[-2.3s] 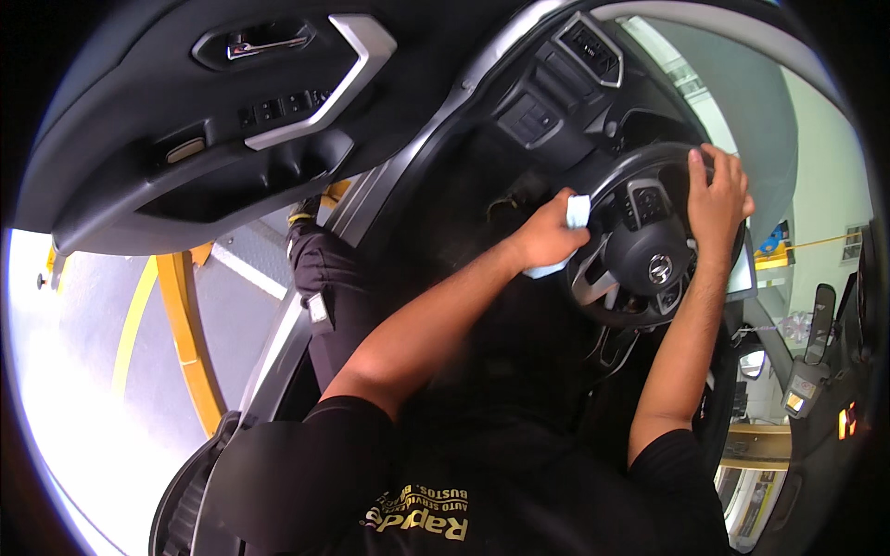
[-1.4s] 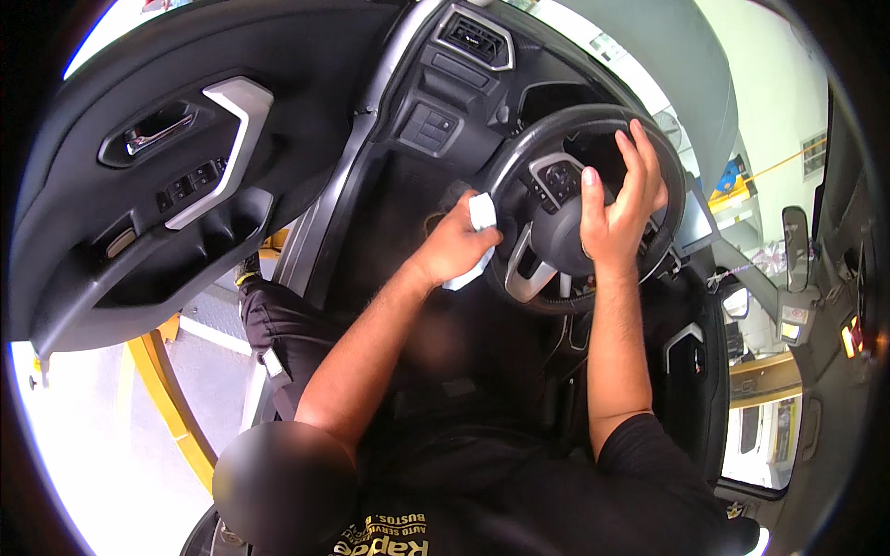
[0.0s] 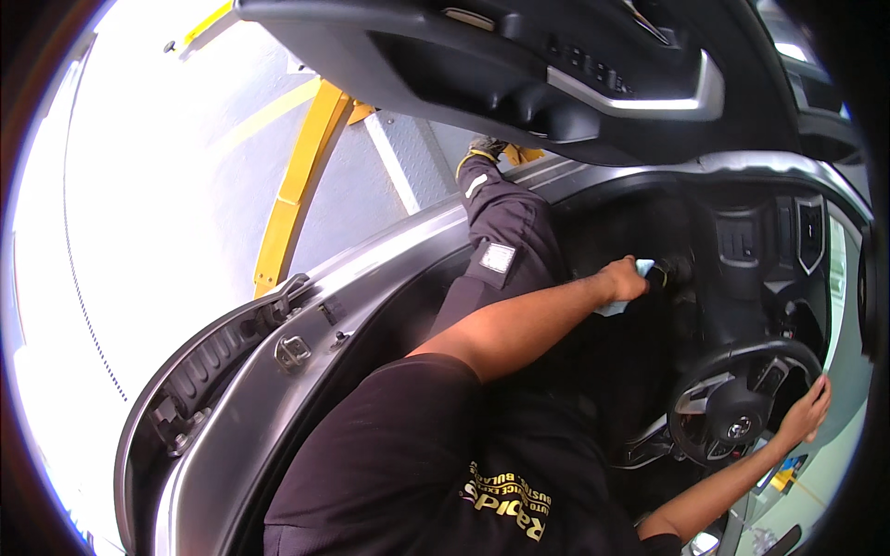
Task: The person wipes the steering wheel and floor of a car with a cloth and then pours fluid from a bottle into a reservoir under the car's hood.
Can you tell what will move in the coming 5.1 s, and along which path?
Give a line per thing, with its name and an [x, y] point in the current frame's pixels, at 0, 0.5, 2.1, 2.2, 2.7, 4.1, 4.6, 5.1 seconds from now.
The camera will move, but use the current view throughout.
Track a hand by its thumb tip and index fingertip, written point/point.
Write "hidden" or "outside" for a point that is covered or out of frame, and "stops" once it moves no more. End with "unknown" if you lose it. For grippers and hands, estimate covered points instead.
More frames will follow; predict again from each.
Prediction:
light blue and black cloth: [633, 278] [640, 269] [630, 263] [631, 261] [626, 259] [648, 215] hidden hidden
left hand: [646, 289]/[631, 267] [641, 275]/[634, 259] [639, 271]/[627, 250] [639, 271]/[626, 249] [636, 273]/[623, 246] [653, 231]/[637, 201] unknown

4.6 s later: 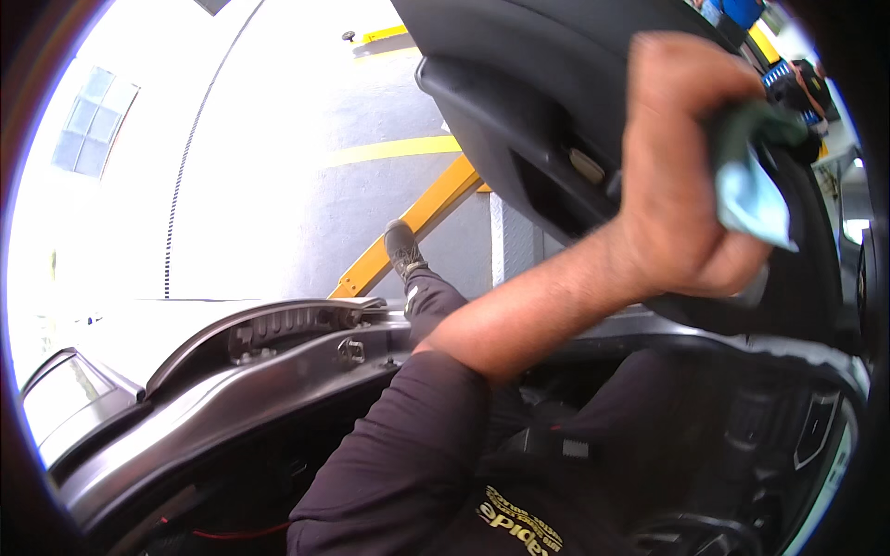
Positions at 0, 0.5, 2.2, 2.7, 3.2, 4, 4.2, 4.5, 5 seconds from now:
light blue and black cloth: [754, 181] [266, 14] [422, 14] [581, 32] [706, 89] hidden [846, 384] [842, 401] [848, 402]
blue brake fluid bottle: hidden hidden hidden [850, 371] [850, 371] [850, 371] [837, 378] [833, 382] [842, 389]
left hand: [738, 163]/[734, 78] [259, 19]/[245, 28] [420, 12]/[430, 13] [555, 22]/[556, 25] [710, 93]/[716, 102] unknown

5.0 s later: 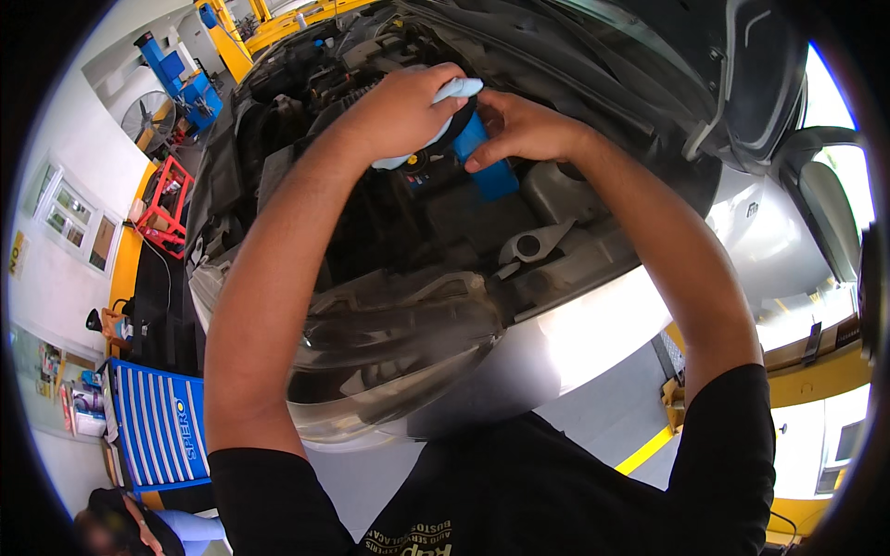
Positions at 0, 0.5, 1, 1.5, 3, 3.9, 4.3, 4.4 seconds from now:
light blue and black cloth: [445, 108] [434, 125] [418, 124] [440, 147] [375, 110] hidden hidden hidden
blue brake fluid bottle: [483, 153] [496, 146] [485, 135] [480, 131] [403, 79] [415, 87] stops
left hand: [460, 102]/[458, 80] [459, 121]/[479, 97] [431, 81]/[427, 87] [448, 118]/[457, 102] [393, 96]/[384, 77] [395, 91]/[395, 83] [394, 84]/[394, 79] [393, 84]/[393, 80]
right hand: [474, 168]/[456, 113] [488, 168]/[475, 104] [474, 157]/[483, 96] [466, 129]/[472, 99] [462, 59]/[474, 48] [473, 73]/[478, 59] stops

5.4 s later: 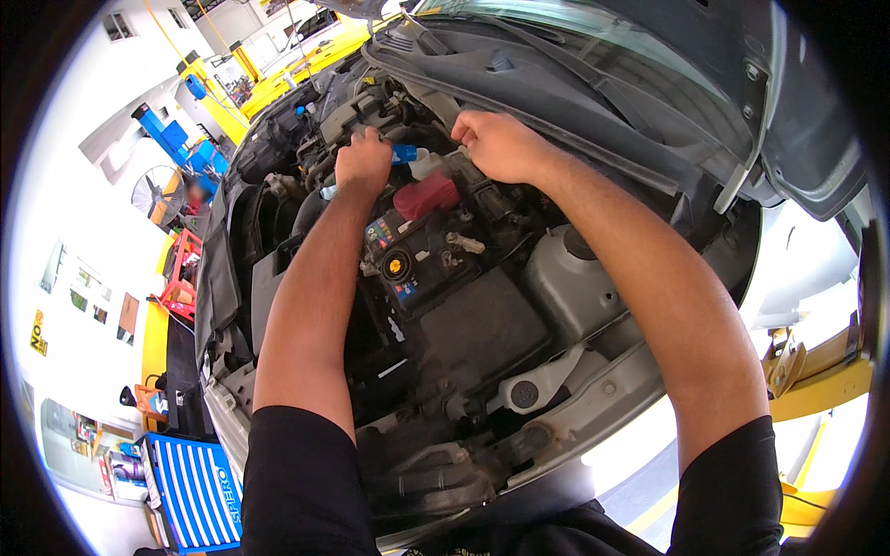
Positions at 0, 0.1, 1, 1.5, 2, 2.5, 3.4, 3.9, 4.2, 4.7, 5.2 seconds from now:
light blue and black cloth: [330, 192] [328, 191] [328, 178] [331, 173] [329, 190] [340, 204] [373, 250] [335, 262] [299, 328] outside outside
blue brake fluid bottle: [398, 154] [398, 154] [403, 152] [407, 149] [399, 153] [381, 160] [412, 158] [418, 202] [409, 260] outside outside
left hand: [377, 157]/[378, 149] [378, 157]/[379, 148] [381, 150]/[382, 141] [387, 147]/[389, 136] [379, 152]/[379, 144] [358, 177]/[359, 156] [389, 206]/[390, 180] [350, 181]/[348, 189] [289, 247]/[301, 209] outside outside
right hand: [469, 142]/[461, 136] [470, 144]/[460, 136] [479, 151]/[457, 135] [481, 152]/[459, 139] [476, 153]/[460, 143] [474, 153]/[462, 145] [396, 142]/[418, 138] [450, 251]/[420, 154] [418, 296]/[354, 180] outside outside

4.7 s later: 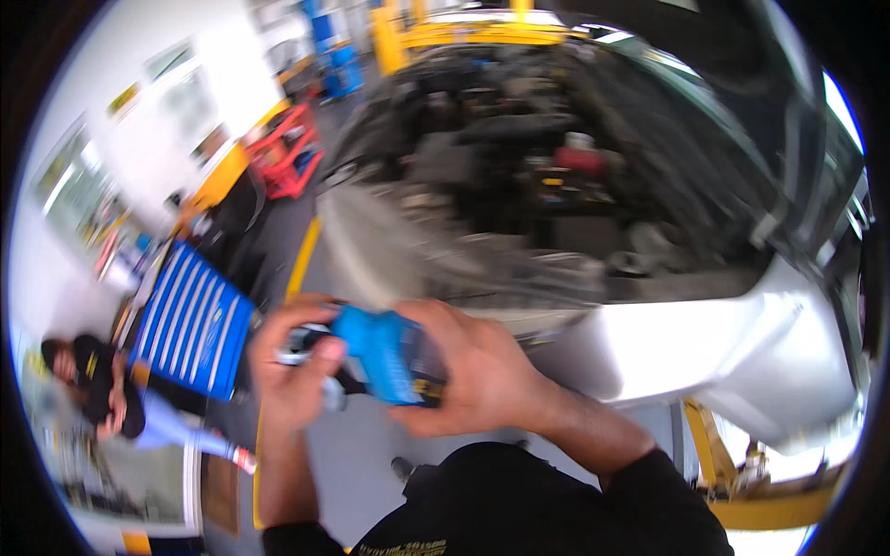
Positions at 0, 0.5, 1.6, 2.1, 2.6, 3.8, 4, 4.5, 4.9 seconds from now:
light blue and black cloth: [317, 364] [218, 398] [185, 217] [190, 208] [146, 226] [190, 200] [197, 202] [205, 197] [203, 193]
blue brake fluid bottle: [389, 357] [233, 401] [194, 223] [194, 207] [200, 230] stops
blue brake fluid bottle: hidden [151, 233] [151, 233] [151, 233] [151, 231] [206, 209] [211, 213] [223, 206] [220, 201]
left hand: [345, 346]/[331, 308] [224, 387]/[222, 377] [187, 213]/[187, 214] [192, 205]/[192, 207] [149, 223]/[142, 224] [195, 197]/[191, 195] [202, 199]/[198, 198] [209, 195]/[213, 190] [206, 195]/[211, 186]
right hand: [408, 402]/[408, 304] [251, 369]/[240, 400] [213, 230]/[213, 239] [204, 206]/[208, 215] [206, 236]/[206, 228] [195, 205]/[197, 206] [199, 209]/[204, 206] [213, 208]/[222, 199] [209, 200]/[218, 193]

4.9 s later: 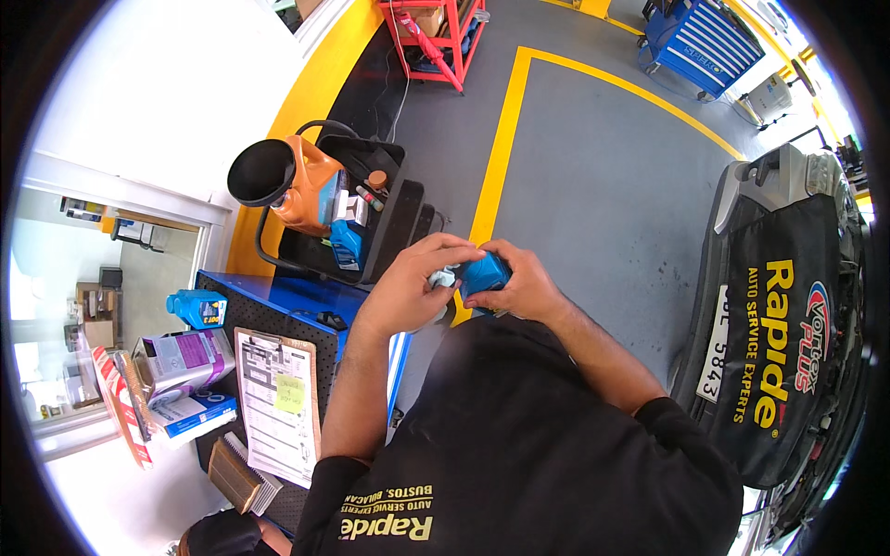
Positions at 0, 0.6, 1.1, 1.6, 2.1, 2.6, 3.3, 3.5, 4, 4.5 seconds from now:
light blue and black cloth: [442, 279] [514, 280] [641, 464] outside outside outside outside outside stops
blue brake fluid bottle: [483, 278] [531, 289] [639, 452] outside outside outside outside outside outside outside
left hand: [465, 294]/[478, 257] [523, 291]/[539, 273] [667, 463]/[668, 450] outside outside outside outside outside outside outside
right hand: [469, 302]/[477, 255] [508, 310]/[531, 269] [618, 456]/[662, 452] outside outside outside outside outside outside outside

